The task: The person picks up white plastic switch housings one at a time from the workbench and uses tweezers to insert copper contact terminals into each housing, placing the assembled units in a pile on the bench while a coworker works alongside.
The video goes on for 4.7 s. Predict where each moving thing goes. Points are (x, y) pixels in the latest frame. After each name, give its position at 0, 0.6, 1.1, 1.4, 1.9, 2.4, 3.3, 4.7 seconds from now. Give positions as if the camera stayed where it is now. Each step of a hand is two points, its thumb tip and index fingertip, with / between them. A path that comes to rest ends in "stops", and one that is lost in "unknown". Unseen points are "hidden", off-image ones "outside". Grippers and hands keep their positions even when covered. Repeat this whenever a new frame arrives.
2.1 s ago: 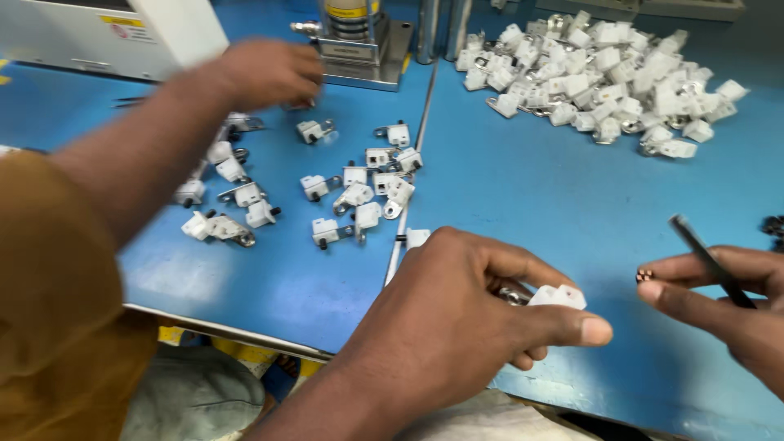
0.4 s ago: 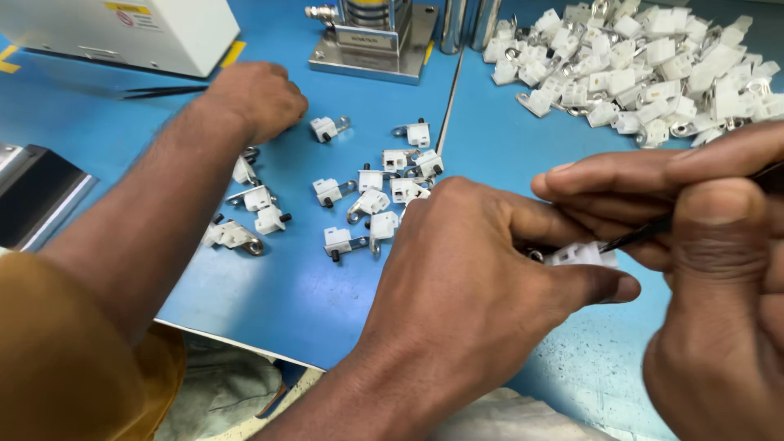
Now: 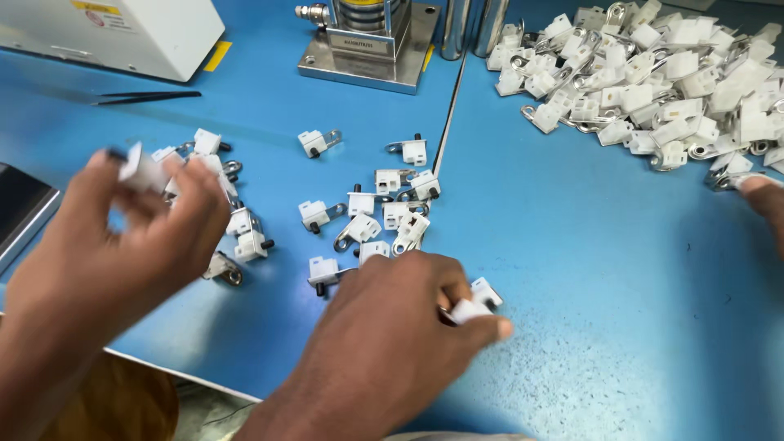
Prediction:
black tweezers: (755, 324) (777, 337) outside outside (685, 269) (742, 320) (697, 335) hidden
white plastic switch housing: (742, 181) (616, 420) outside outside (566, 373) (619, 387) (619, 339) (460, 224)
black and copper contact terminal: hidden hidden outside (723, 301) (701, 326) (653, 382) hidden hidden
left hand: (496, 335)/(452, 330) (616, 415)/(599, 387) outside outside (608, 427)/(592, 373) (641, 440)/(619, 392) (634, 392)/(597, 355) outside/(610, 408)
right hand: (738, 161)/(747, 165) (685, 358)/(683, 357) (750, 356)/(758, 349) (729, 322)/(730, 323) (632, 323)/(651, 334) outside (746, 274)/(634, 248) outside/(781, 416)

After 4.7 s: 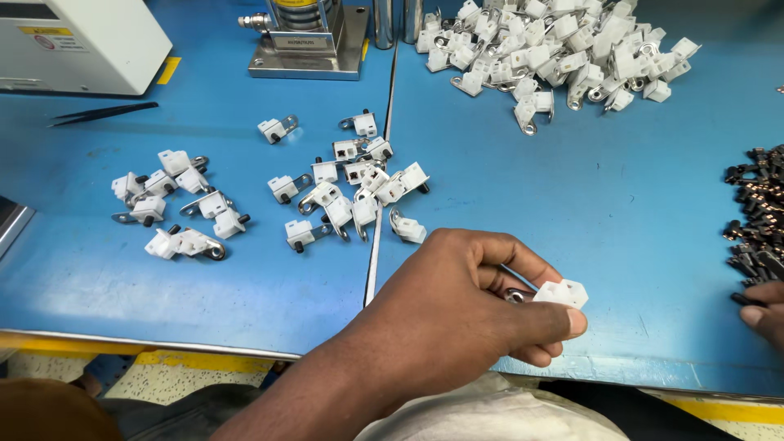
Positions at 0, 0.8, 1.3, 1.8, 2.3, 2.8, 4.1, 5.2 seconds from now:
black tweezers: hidden (635, 189) (630, 231) (617, 200) (601, 180) (554, 105) (678, 213) (618, 216)
white plastic switch housing: (560, 295) (516, 264) (516, 268) (529, 255) (542, 213) (433, 209) (412, 204) hidden
white plastic switch housing: (524, 113) (524, 113) (524, 113) (524, 113) (524, 113) (535, 116) (548, 282) (511, 236)
black and copper contact terminal: (745, 299) (668, 284) (545, 260) (559, 251) hidden hidden hidden hidden
left hand: (581, 321)/(560, 299) (552, 292)/(540, 273) (551, 291)/(534, 276) (562, 283)/(543, 265) (570, 246)/(546, 229) (450, 236)/(424, 231) (593, 313)/(560, 293) (552, 260)/(517, 237)
right hand: (723, 313)/(721, 323) (575, 246)/(600, 248) (603, 197)/(590, 202) (666, 100)/(604, 118) (651, 103)/(557, 129) (531, 123)/(561, 102) (627, 238)/(639, 227) (606, 160)/(582, 163)

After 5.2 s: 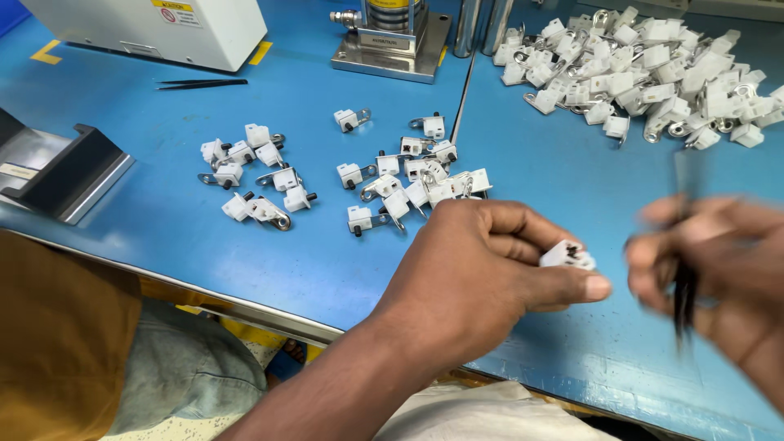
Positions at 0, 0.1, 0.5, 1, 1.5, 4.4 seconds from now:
black tweezers: (684, 257) (721, 226) (685, 202) (698, 169) (653, 177) hidden
white plastic switch housing: (566, 257) (581, 261) (610, 252) (599, 208) (588, 204) (459, 187)
white plastic switch housing: (616, 126) (616, 126) (616, 126) (616, 126) (616, 126) (522, 247)
black and copper contact terminal: (572, 251) (588, 253) (618, 247) (603, 209) hidden hidden
left hand: (612, 287)/(574, 259) (620, 298)/(582, 272) (661, 290)/(615, 272) (639, 245)/(602, 232) (626, 234)/(601, 219) (597, 251)/(564, 290)
right hand: (680, 198)/(651, 197) (753, 141)/(690, 150) (783, 125)/(670, 175) (756, 112)/(683, 121) (652, 134)/(589, 150) unknown

